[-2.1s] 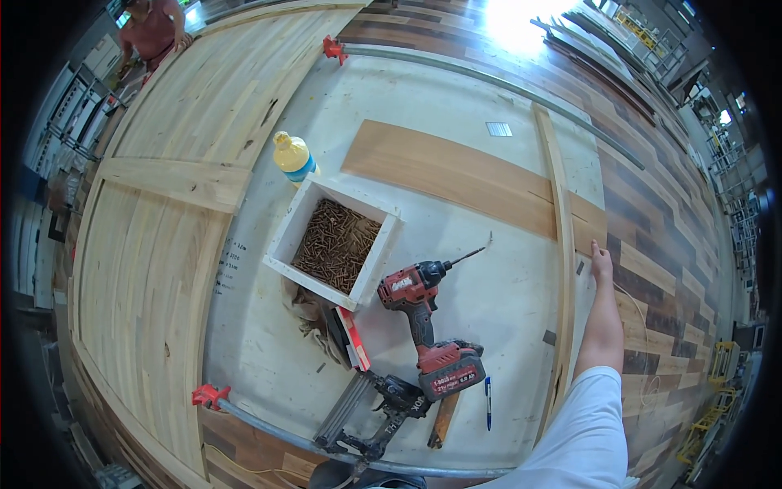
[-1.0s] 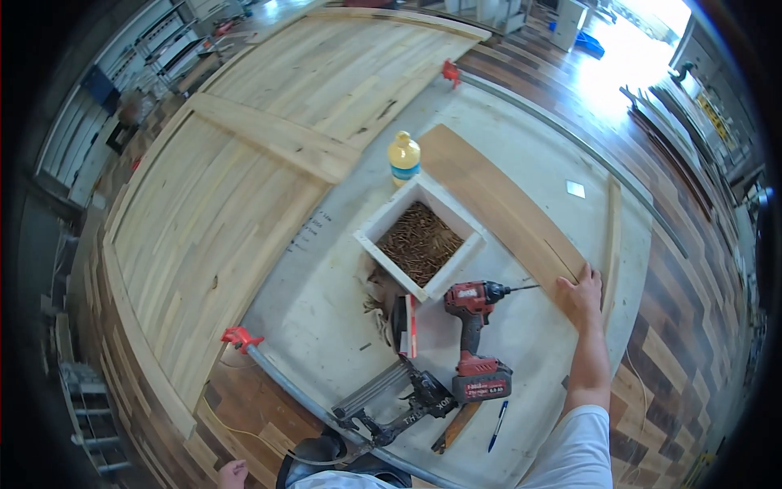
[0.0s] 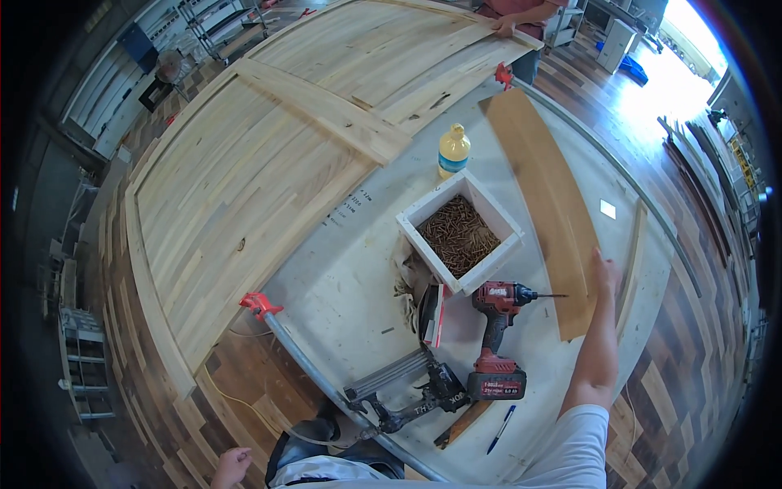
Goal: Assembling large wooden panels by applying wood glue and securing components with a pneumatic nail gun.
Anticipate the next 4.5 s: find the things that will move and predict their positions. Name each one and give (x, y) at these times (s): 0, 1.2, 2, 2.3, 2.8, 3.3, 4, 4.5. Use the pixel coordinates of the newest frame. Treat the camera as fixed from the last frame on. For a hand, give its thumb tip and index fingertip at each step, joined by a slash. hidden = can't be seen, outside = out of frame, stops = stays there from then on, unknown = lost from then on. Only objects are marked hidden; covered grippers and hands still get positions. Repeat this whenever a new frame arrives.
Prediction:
thin brown wooden plank: (552, 205) (507, 328) (493, 331) (480, 344) (437, 335) stops
left hand: (250, 459)/(248, 451) (230, 432)/(231, 426) (202, 394)/(190, 377) (203, 392)/(191, 374) (202, 393)/(192, 376) (201, 393)/(192, 379) (192, 398)/(190, 388) (143, 332)/(144, 323)
right hand: (595, 252)/(604, 266) (522, 399)/(514, 406) (490, 403)/(503, 404) (485, 408)/(511, 409) (395, 347)/(417, 333) (333, 327)/(346, 308) (201, 333)/(202, 312) (197, 327)/(205, 310)

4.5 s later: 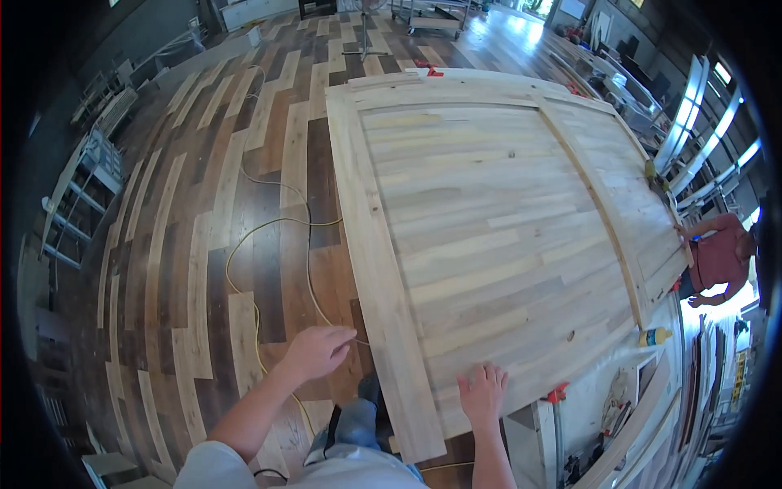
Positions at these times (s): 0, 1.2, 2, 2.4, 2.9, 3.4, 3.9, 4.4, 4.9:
pale wooden board: hidden (431, 95) (507, 255) (526, 328) (527, 316) (522, 308) stops
small gray sandpaper piece: hidden hidden (395, 261) (421, 348) (428, 353) (426, 343) stops
left hand: (346, 347)/(352, 332) (366, 105)/(366, 100) (385, 268)/(386, 265) (416, 364)/(439, 328) (415, 372)/(437, 335) (415, 363)/(436, 331) (416, 359)/(437, 327) (415, 351)/(432, 330) (415, 347)/(429, 330)
right hand: (460, 378)/(481, 363) (396, 406)/(415, 413) (422, 246)/(437, 255) (476, 356)/(483, 348) (483, 357)/(489, 354) (483, 345)/(489, 341) (456, 351)/(465, 354) (441, 357)/(453, 365) (440, 361)/(451, 367)

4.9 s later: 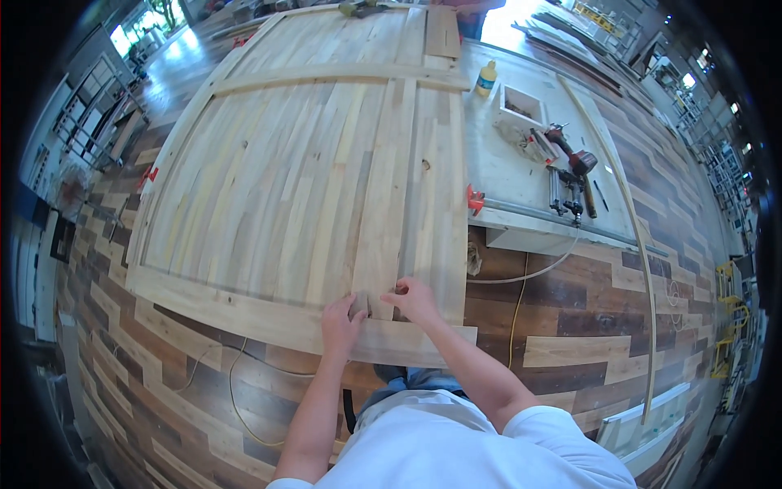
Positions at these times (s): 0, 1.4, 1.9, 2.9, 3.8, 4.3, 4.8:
black pneumatic nail gun: (566, 192) (566, 192) (561, 198) (567, 202) (584, 170) (502, 58) (472, 60)
pale wooden board: (386, 196) (414, 113) stops
small gray sandpaper piece: (359, 304) (343, 287) hidden hidden hidden (401, 78) (404, 77)
left hand: (364, 316)/(353, 298) (344, 293)/(326, 282) (400, 154)/(384, 144) (412, 100)/(397, 85) (439, 86)/(434, 76) (418, 86)/(404, 78) (421, 85)/(408, 77)
right hand: (385, 300)/(398, 291) (584, 256)/(583, 253) (568, 202)/(565, 205) (573, 213)/(572, 215) (600, 187)/(595, 192) (511, 71)/(509, 71) (474, 65)/(480, 68)

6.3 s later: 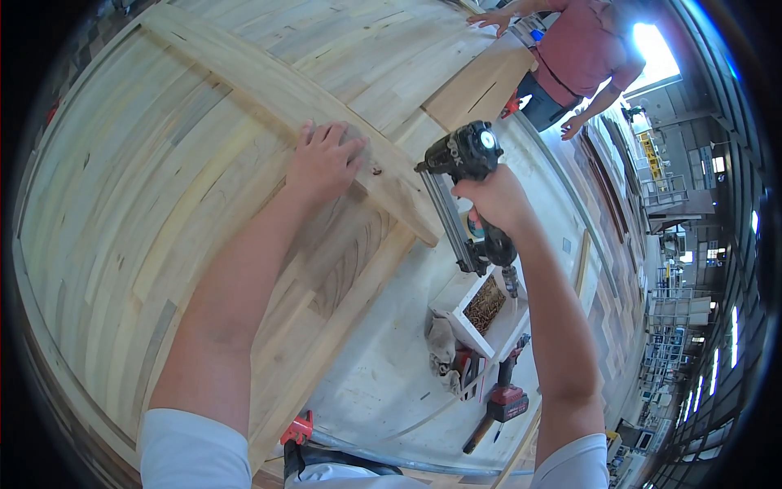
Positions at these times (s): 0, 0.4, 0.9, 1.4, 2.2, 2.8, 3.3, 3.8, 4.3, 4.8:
black pneumatic nail gun: (464, 183) (462, 181) (445, 211) (450, 348) (486, 470) (505, 468) (514, 449) (544, 457) (540, 218) (406, 100)
small gray sandpaper piece: (352, 139) (348, 137) (348, 136) (342, 139) hidden hidden hidden hidden hidden (172, 310)
left hand: (360, 163)/(362, 139) (354, 158)/(361, 141) (354, 159)/(362, 141) (351, 163)/(358, 143) (372, 208)/(415, 172) (366, 398)/(364, 372) outside/(330, 488) outside/(202, 485) (187, 333)/(157, 306) (195, 331)/(165, 307)
right hand: (462, 193)/(470, 203) (457, 185)/(463, 190) (443, 216)/(455, 224) (447, 370)/(453, 342) (475, 482)/(494, 471) (506, 475)/(515, 465) (518, 457)/(521, 444) (542, 463)/(546, 453) (537, 237)/(544, 242) (397, 104)/(410, 112)

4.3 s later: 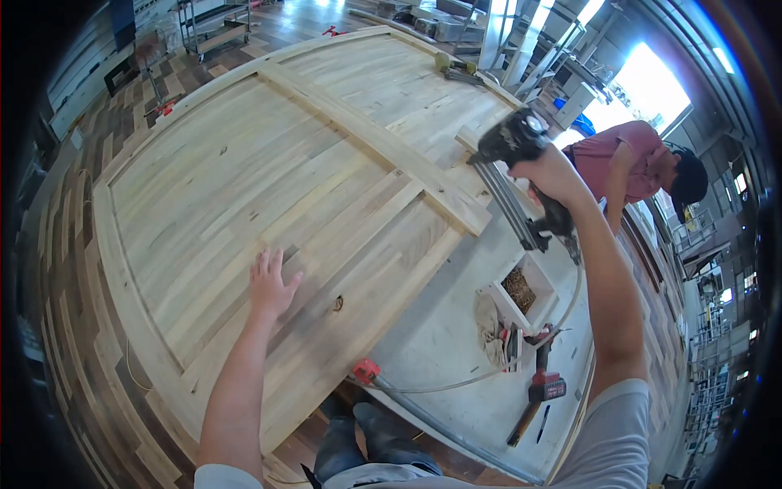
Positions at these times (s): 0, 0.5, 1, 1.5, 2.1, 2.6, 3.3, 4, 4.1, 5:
black pneumatic nail gun: (516, 165) (461, 148) (447, 149) (420, 138) (384, 120) (375, 97) (340, 74) (317, 75) (331, 77) (567, 440)
left hand: (296, 279)/(276, 255) (305, 277)/(283, 257) (307, 279)/(286, 257) (309, 279)/(287, 258) (315, 282)/(291, 261) (320, 287)/(295, 266) (322, 281)/(300, 267) (323, 279)/(299, 264) (323, 277)/(300, 262) (299, 270)/(283, 247)
right hand: (515, 170)/(523, 178) (456, 148)/(463, 154) (442, 148)/(449, 154) (416, 137)/(423, 143) (377, 118)/(382, 122) (363, 93)/(367, 98) (329, 73)/(334, 75) (305, 72)/(311, 74) (318, 75)/(326, 78) (570, 437)/(570, 431)

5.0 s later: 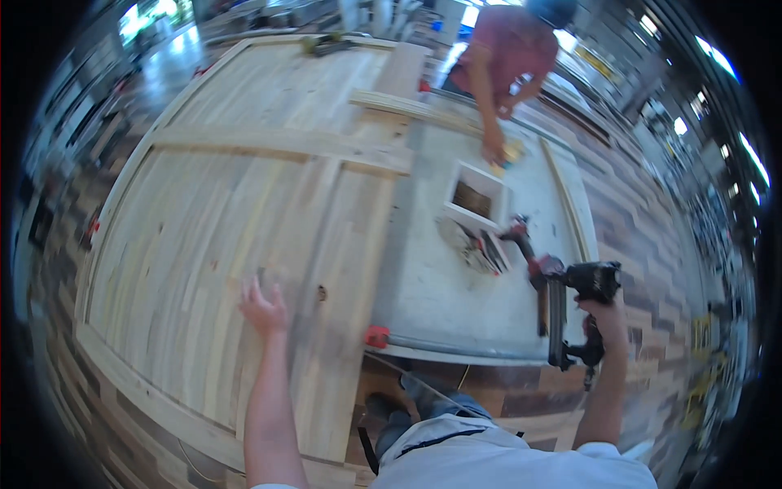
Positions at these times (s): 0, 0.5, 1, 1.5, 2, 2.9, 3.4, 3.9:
black pneumatic nail gun: (580, 306) (576, 321) (557, 315) (560, 314) stops
pale wooden board: (287, 275) (287, 275) (287, 275) (287, 275) (278, 286) (287, 348) (272, 335) (273, 321)
left hand: (279, 288)/(255, 277) (398, 426)/(393, 415) (406, 445)/(397, 437) (317, 443)/(293, 433) (276, 409)/(245, 377) (281, 467)/(276, 450) (254, 439)/(246, 448) (260, 447)/(243, 453)
right hand: (586, 304)/(584, 299) (578, 316)/(573, 315) (569, 308)/(560, 305) (573, 318)/(568, 324) (559, 370)/(560, 366) (505, 376)/(503, 371) stops

